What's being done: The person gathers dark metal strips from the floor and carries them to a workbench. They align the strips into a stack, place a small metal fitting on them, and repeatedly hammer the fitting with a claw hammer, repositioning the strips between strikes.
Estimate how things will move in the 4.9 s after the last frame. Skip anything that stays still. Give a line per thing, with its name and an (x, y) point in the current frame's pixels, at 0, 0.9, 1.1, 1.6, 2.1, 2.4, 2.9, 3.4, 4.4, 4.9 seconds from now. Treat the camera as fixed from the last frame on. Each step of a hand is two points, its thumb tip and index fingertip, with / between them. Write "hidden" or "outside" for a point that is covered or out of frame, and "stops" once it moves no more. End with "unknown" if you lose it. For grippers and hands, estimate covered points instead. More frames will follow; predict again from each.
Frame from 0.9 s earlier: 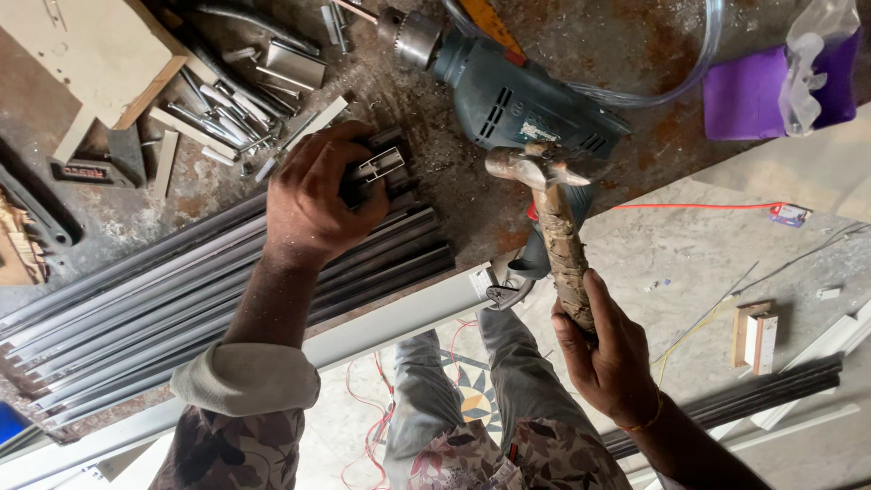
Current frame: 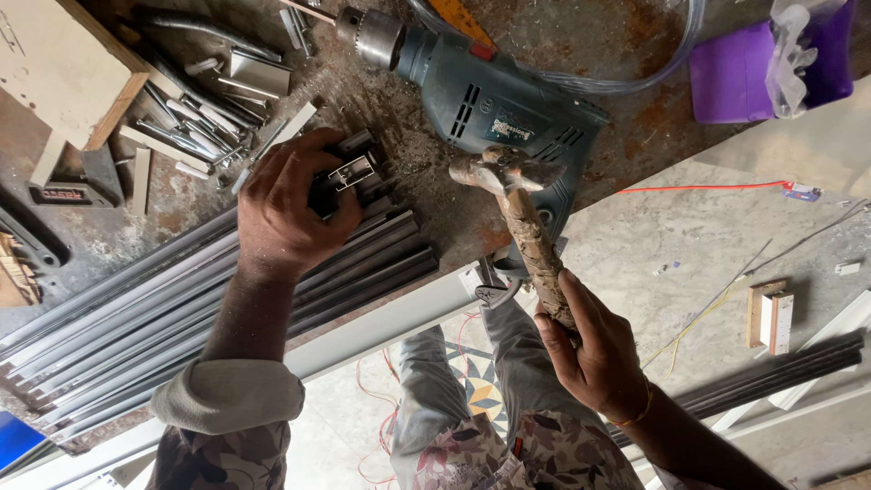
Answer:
claw hammer with wooden handle: (527, 229) (499, 229) (473, 221) (430, 208) (527, 194) (531, 229) (571, 233) (571, 248) (564, 242) (470, 222)
small rectangular metal fitting: (351, 171) (352, 171) (358, 167) (364, 155) (363, 155) (362, 162) (357, 188) (365, 181) (368, 181) (370, 176)
left hand: (338, 181)/(333, 162) (343, 175)/(336, 160) (346, 177)/(335, 156) (367, 172)/(340, 120) (355, 171)/(336, 130) (347, 177)/(338, 150) (347, 194)/(332, 173) (349, 198)/(342, 177) (351, 198)/(344, 175) (361, 192)/(344, 171)
right hand: (541, 322)/(561, 271) (524, 319)/(539, 270) (501, 317)/(516, 267) (471, 304)/(478, 260) (515, 305)/(542, 255) (525, 325)/(550, 278) (552, 328)/(583, 277) (559, 341)/(596, 296) (557, 333)/(585, 284) (497, 315)/(506, 269)

